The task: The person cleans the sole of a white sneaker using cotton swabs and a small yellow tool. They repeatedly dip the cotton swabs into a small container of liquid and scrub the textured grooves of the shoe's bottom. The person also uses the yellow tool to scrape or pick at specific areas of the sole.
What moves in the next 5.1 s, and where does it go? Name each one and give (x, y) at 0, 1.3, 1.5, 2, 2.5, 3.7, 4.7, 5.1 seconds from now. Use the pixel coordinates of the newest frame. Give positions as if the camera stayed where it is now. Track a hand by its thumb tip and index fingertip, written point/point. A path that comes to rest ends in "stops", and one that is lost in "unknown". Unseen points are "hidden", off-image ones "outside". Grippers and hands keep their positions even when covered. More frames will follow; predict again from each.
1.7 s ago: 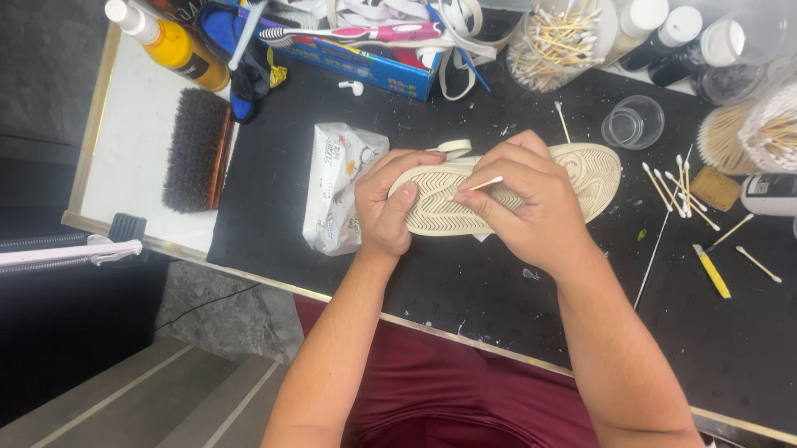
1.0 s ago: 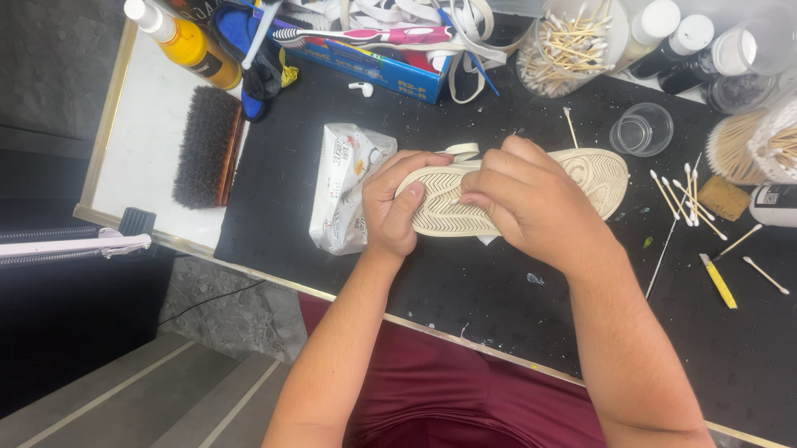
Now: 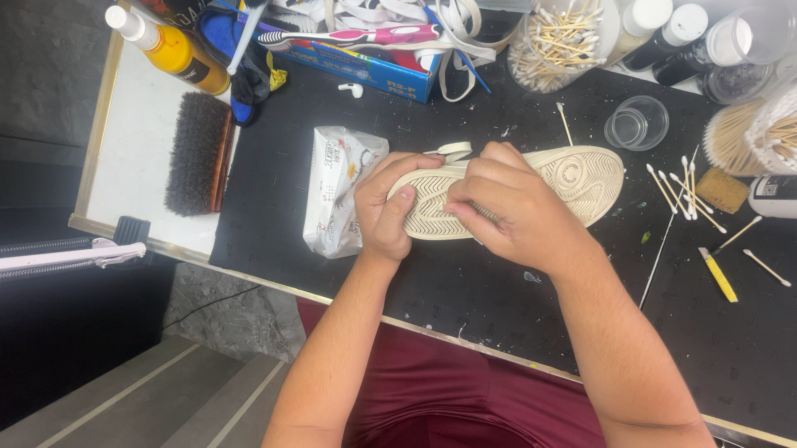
wooden cotton swab: hidden (454, 208) hidden hidden hidden (682, 136) (477, 217) (473, 213)
right hand: (448, 213)/(455, 203) (455, 214)/(456, 205) (448, 220)/(448, 213) (447, 217)/(447, 212) (444, 220)/(444, 215) (680, 144)/(686, 143) (493, 222)/(494, 214) (468, 218)/(473, 212)

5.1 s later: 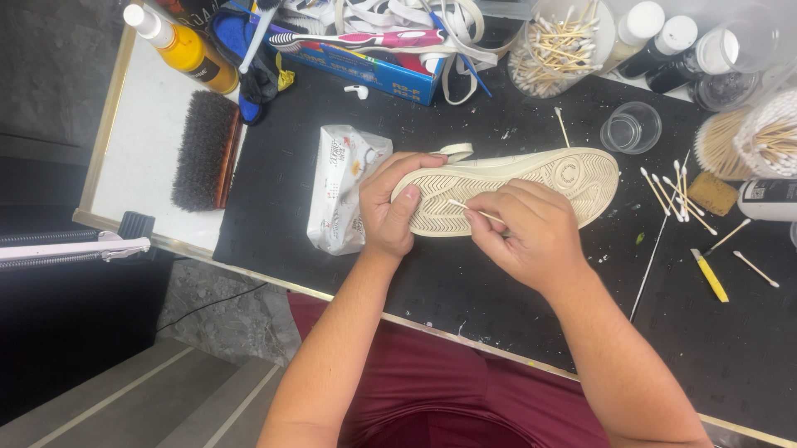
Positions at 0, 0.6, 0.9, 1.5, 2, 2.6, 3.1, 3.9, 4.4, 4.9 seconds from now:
wooden cotton swab: (474, 210) (465, 219) (465, 217) (466, 212) (559, 178) (651, 145) (659, 138) (475, 214) (466, 216) (466, 214)
right hand: (470, 215)/(475, 209) (463, 218)/(465, 216) (464, 218)/(464, 214) (465, 219)/(465, 216) (494, 210)/(493, 204) (639, 144)/(644, 149) (641, 145)/(646, 140) (465, 215)/(466, 212) (460, 218)/(463, 216) (458, 216)/(460, 211)

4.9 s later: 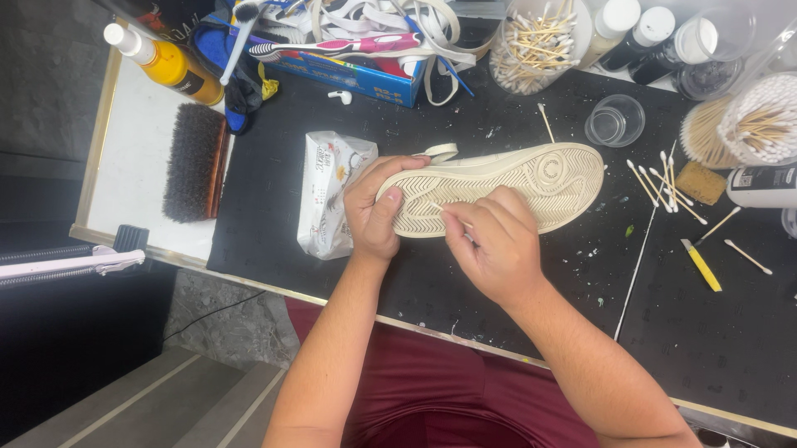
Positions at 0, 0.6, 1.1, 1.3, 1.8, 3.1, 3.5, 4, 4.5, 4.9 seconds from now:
wooden cotton swab: (452, 217) (600, 186) (663, 199) (676, 206) (721, 209) (670, 208) (607, 209) (601, 209) (599, 204) (651, 159)
left hand: (397, 190)/(419, 165) (421, 205)/(412, 156) (422, 250)/(449, 217) (436, 232)/(384, 198) (453, 280)/(388, 178) (407, 211)/(394, 173) (381, 198)/(385, 179) (430, 242)/(383, 160) (442, 241)/(413, 146) (416, 221)/(405, 140)
right hand: (445, 219)/(446, 214) (593, 180)/(593, 187) (678, 201)/(640, 213) (690, 203)/(654, 236) (731, 198)/(698, 239) (695, 200)/(659, 222) (629, 198)/(605, 216) (620, 199)/(602, 209) (615, 206)/(600, 218) (695, 203)/(729, 195)

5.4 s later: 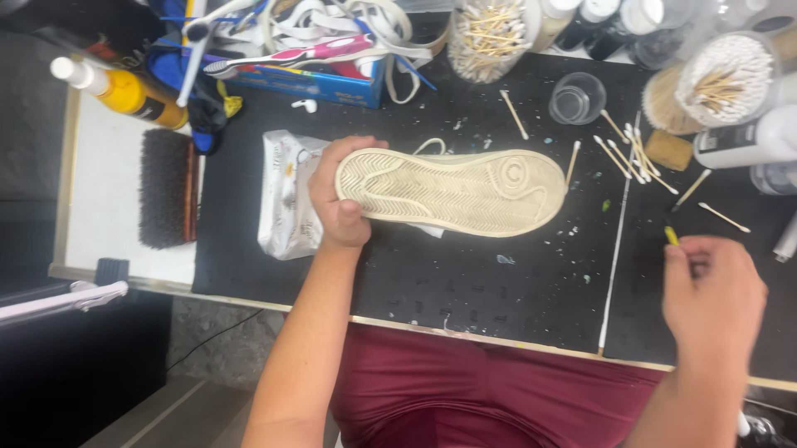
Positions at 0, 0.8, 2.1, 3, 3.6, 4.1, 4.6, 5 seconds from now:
small yellow craft knife: (674, 239) (454, 171) (441, 166) (448, 163) (444, 169) (451, 166) (447, 168) (444, 182)
left hand: (348, 204)/(368, 139) (344, 189)/(370, 136) (346, 182)/(368, 137) (350, 178)/(368, 138) stops
right hand: (670, 247)/(680, 252) (443, 174)/(450, 167) (422, 167)/(426, 160) (428, 163)/(431, 159) (429, 178)/(431, 171) (432, 179)/(433, 172) (430, 180)/(430, 172) (430, 188)/(431, 180)

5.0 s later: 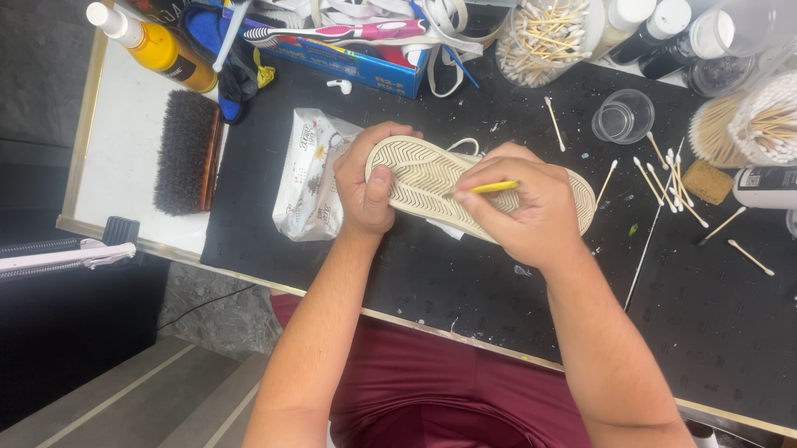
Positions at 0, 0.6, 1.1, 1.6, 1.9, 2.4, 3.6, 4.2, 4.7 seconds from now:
small yellow craft knife: (486, 188) (538, 162) (601, 155) (633, 173) (634, 174) (637, 174) (709, 265) hidden hidden
left hand: (385, 166)/(405, 130) (438, 274)/(420, 253) (461, 239)/(459, 185) (542, 268)/(526, 179) (531, 269)/(523, 184) (454, 241)/(436, 167) (397, 187)/(406, 151) (358, 199)/(404, 149) (346, 186)/(393, 141)
right hand: (467, 190)/(470, 183) (514, 168)/(518, 157) (590, 158)/(592, 148) (624, 174)/(626, 164) (624, 174)/(628, 165) (624, 174)/(632, 166) (700, 268)/(718, 268) (662, 241)/(673, 237) (630, 196)/(642, 195)

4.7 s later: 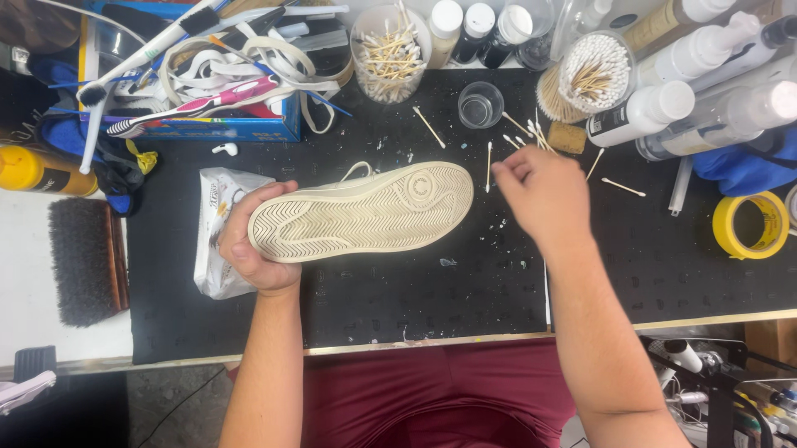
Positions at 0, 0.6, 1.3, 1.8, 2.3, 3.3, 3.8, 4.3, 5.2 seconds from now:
wooden cotton swab: (517, 124) (510, 126) (477, 107) (425, 111) hidden hidden hidden hidden hidden
wooden cotton swab: (488, 167) (514, 148) (454, 123) (420, 127) hidden hidden hidden hidden hidden
wooden cotton swab: hidden hidden hidden hidden hidden (492, 102) (389, 188) (343, 195) (322, 191)
left hand: (236, 242)/(278, 188) (236, 242)/(278, 190) (254, 233)/(279, 188) (256, 231)/(279, 190) (258, 229)/(278, 188) (258, 228)/(279, 187) (252, 229)/(278, 190) (251, 228)/(277, 188) (240, 241)/(277, 189)
right hand: (500, 170)/(509, 165) (523, 145)/(527, 131) (460, 134)/(473, 131) (430, 144)/(444, 136) (399, 48)/(422, 26) (488, 109)/(492, 102) (389, 189)/(385, 178) (342, 204)/(338, 193) (316, 203)/(315, 192)

